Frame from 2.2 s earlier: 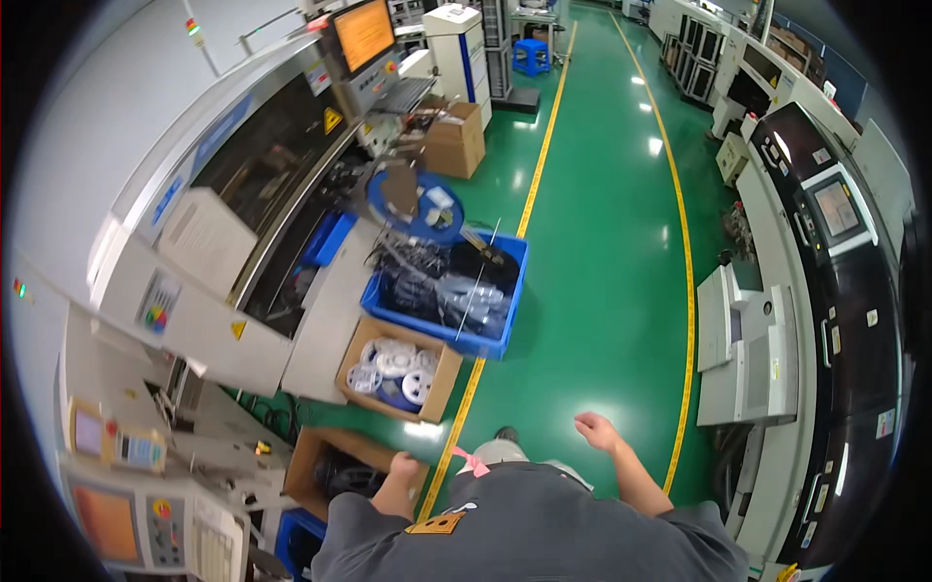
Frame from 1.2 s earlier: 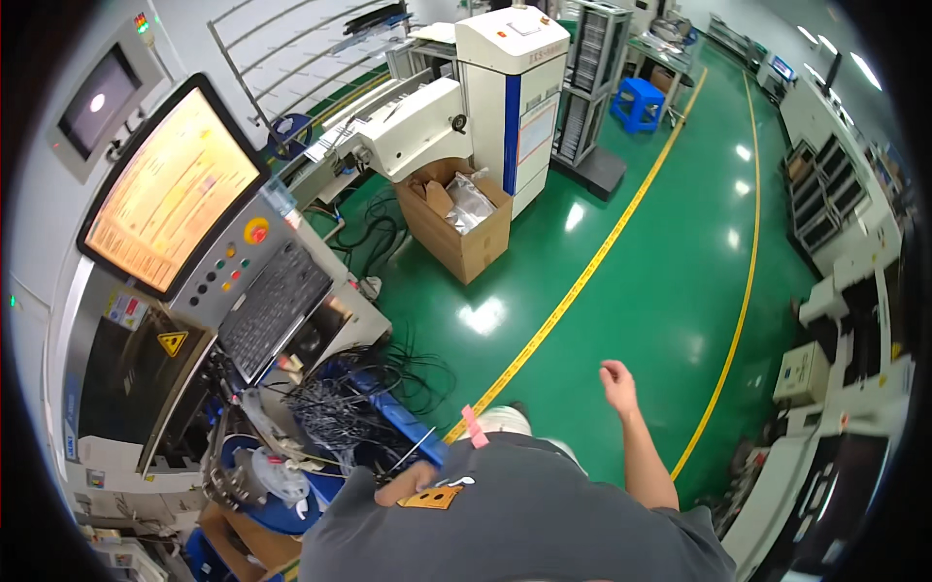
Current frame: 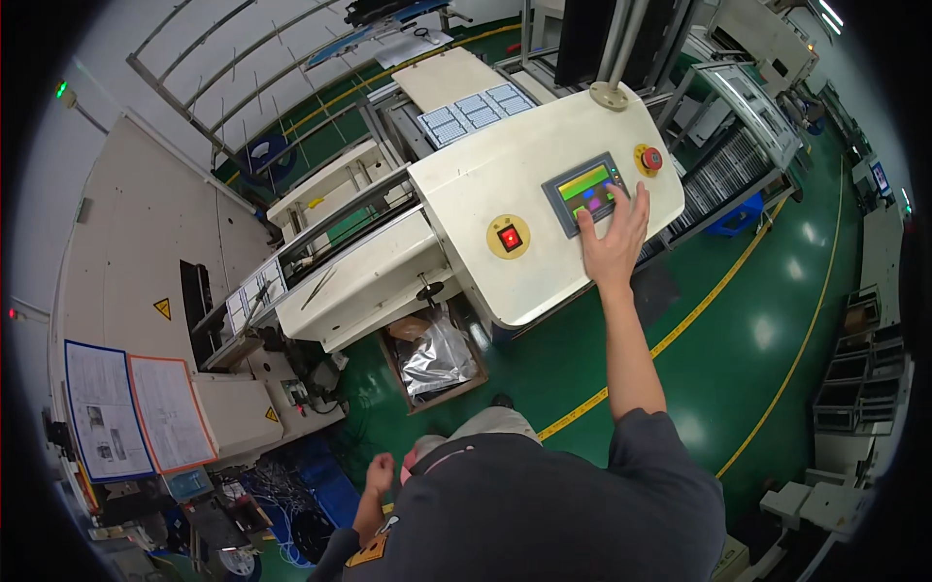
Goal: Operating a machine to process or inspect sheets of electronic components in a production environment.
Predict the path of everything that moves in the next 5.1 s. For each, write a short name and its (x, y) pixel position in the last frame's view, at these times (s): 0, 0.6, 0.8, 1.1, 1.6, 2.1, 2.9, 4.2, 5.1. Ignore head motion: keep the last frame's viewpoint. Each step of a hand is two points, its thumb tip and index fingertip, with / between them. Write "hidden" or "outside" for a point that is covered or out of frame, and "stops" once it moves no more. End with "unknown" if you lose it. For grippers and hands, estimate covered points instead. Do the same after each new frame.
white circuit board panel: (255, 294) (255, 294) (260, 299) (288, 282) (281, 267) (281, 267) hidden hidden hidden
left hand: (392, 459)/(391, 457) (218, 341)/(217, 332) (236, 325)/(237, 317) (252, 310)/(258, 301) (240, 376)/(241, 368) (369, 550)/(373, 551) outside outside (142, 543)/(144, 544)
right hand: (584, 210)/(615, 188) (636, 234)/(659, 219) (638, 232)/(663, 229) (647, 237)/(672, 235) (650, 218)/(664, 209) (293, 506)/(289, 503) outside (149, 548)/(142, 544) (128, 537)/(124, 535)

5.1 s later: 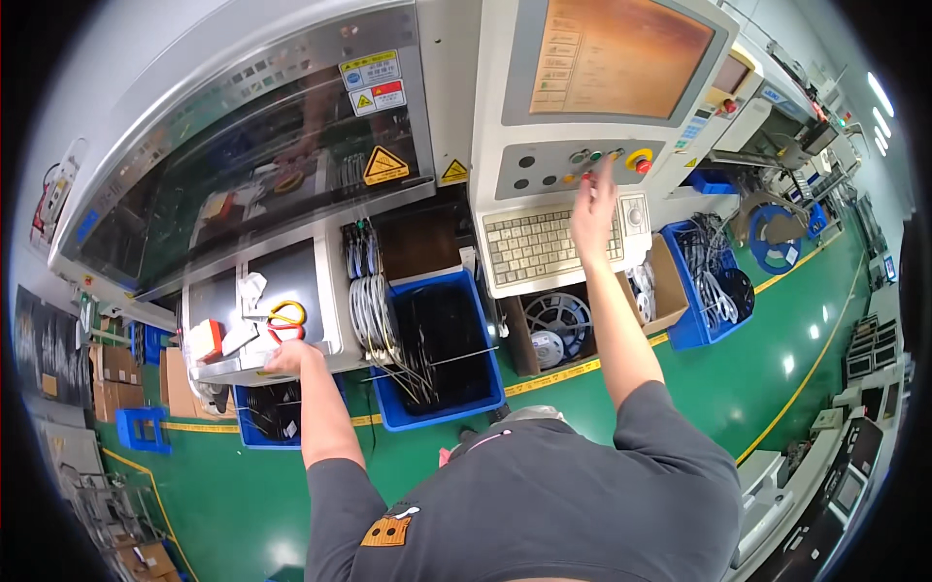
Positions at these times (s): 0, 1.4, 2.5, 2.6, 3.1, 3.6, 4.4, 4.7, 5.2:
left hand: (277, 355)/(270, 365) (275, 353)/(271, 363) (286, 341)/(276, 350) (295, 373)/(278, 378) (451, 579)/(450, 578) (328, 546)/(330, 543) (217, 514)/(220, 514) (197, 496)/(199, 500) (230, 500)/(235, 498)
right hand: (585, 187)/(609, 163) (573, 186)/(595, 160) (516, 375)/(515, 382) (498, 406)/(500, 412) (405, 445)/(414, 445) (349, 477)/(357, 473) (227, 487)/(234, 488) (260, 535)/(267, 537) (296, 563)/(300, 563)

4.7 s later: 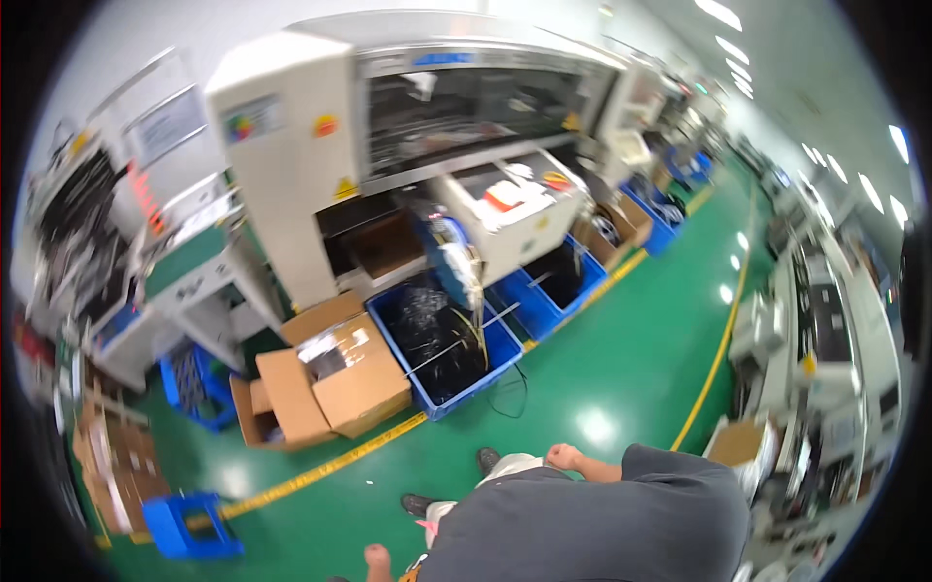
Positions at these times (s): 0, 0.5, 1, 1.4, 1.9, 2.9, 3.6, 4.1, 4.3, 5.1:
blue plastic stool: (189, 527) (189, 527) (189, 527) (189, 527) (189, 527) (189, 527) (189, 527) (179, 518) (190, 522) (150, 435)
left hand: (373, 539)/(377, 544) (478, 459)/(476, 460) (471, 469)/(466, 466) (464, 481)/(461, 477) (450, 509)/(446, 507) (350, 556)/(357, 551) (215, 543)/(221, 542) (167, 502)/(169, 502) (171, 501)/(169, 494) (126, 426)/(130, 425)
right hand: (548, 457)/(550, 459) (579, 480)/(577, 483) (562, 505)/(563, 505) (562, 479)/(562, 480) (560, 468)/(558, 470) (412, 472)/(413, 473) (234, 436)/(238, 440) (184, 420)/(186, 423) (166, 404)/(168, 407) (124, 355)/(126, 357)

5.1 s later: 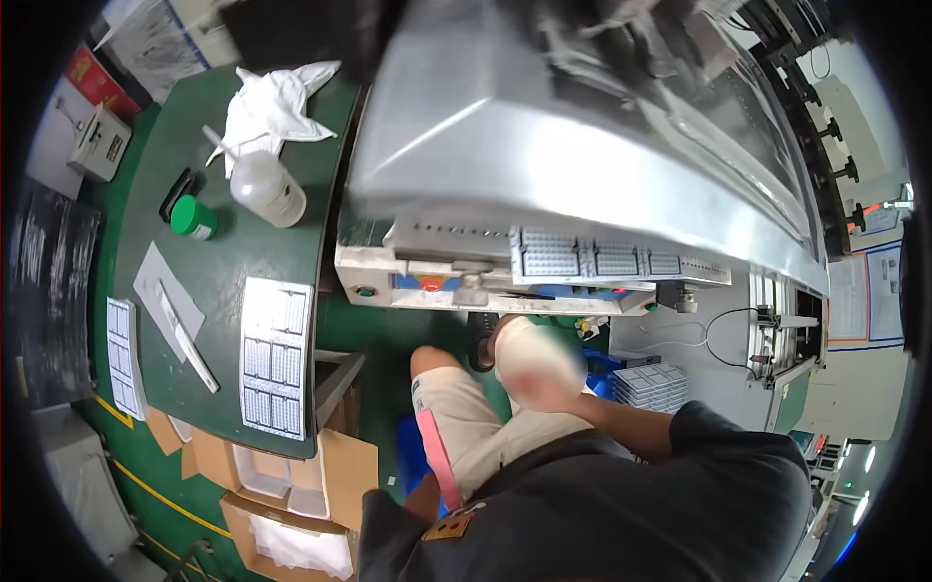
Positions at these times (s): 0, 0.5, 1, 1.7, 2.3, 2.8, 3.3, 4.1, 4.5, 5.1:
long metal spatula: (186, 339) (186, 339) (186, 339) (186, 339) (177, 329) (228, 434) (855, 214) (718, 100) (652, 39) (707, 35)
left hand: (447, 511)/(444, 498) (461, 387)/(454, 375) (397, 397)/(400, 394) (446, 378)/(447, 366) (200, 354)/(187, 366) (245, 437)/(235, 424) (605, 500)/(638, 453) (714, 359)/(692, 316) (718, 358)/(673, 317) (715, 338)/(687, 290)
right hand: (511, 387)/(507, 384) (500, 396)/(493, 390) (783, 372)/(781, 360) (598, 391)/(590, 387) (508, 414)/(500, 410) (428, 444)/(408, 424) (839, 309)/(800, 254) (743, 150)/(736, 129) (692, 73)/(687, 71) (740, 34)/(738, 79)

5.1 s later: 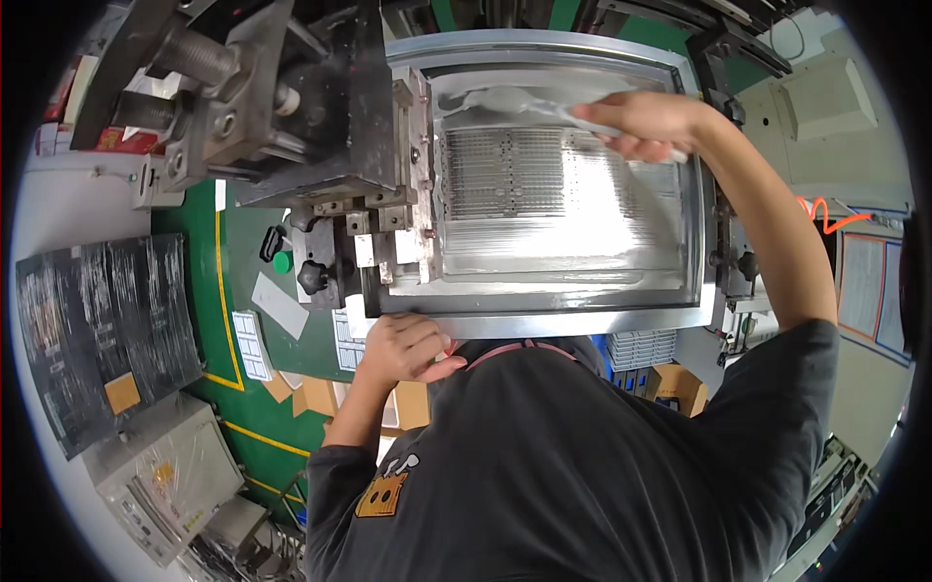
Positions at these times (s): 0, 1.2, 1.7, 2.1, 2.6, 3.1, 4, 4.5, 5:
long metal spatula: (553, 112) (655, 155) (660, 180) (686, 280) (710, 200) (702, 209) (666, 224) (551, 255) (558, 264)
left hand: (465, 357)/(438, 344) (461, 371)/(436, 356) (457, 371)/(438, 358) (453, 370)/(436, 358) (457, 358)/(430, 342) (465, 353)/(428, 337) (476, 367)/(432, 342) (471, 377)/(431, 353) (451, 388)/(424, 361)
right hand: (576, 109)/(596, 140) (672, 193)/(685, 213) (676, 239)/(685, 224) (716, 327)/(724, 306) (770, 225)/(782, 194) (727, 182)/(724, 138) (691, 214)/(701, 167) (591, 241)/(621, 199) (599, 291)/(633, 277)

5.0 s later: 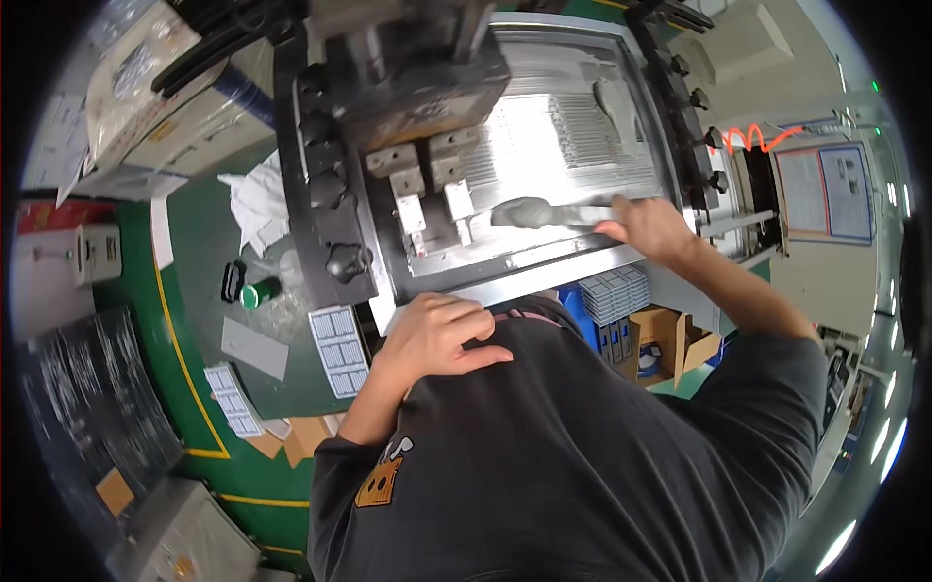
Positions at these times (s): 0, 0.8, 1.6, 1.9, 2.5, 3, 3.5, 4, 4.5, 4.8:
long metal spatula: (565, 215) (634, 156) (695, 207) (598, 199) (542, 229) (528, 214) (481, 215) (514, 195) (583, 156) (606, 187)
left hand: (504, 356)/(470, 336) (503, 357)/(473, 338) (482, 297)/(471, 296) (457, 253)/(443, 252) (458, 243)/(447, 257) stops
right hand: (601, 235)/(624, 217) (648, 191)/(657, 201) (728, 243)/(730, 239) (652, 220)/(652, 211) (569, 217)/(582, 223) (557, 227)/(574, 208) (495, 233)/(520, 214) (542, 200)/(558, 174) (644, 171)/(649, 141) (650, 197)/(647, 241)

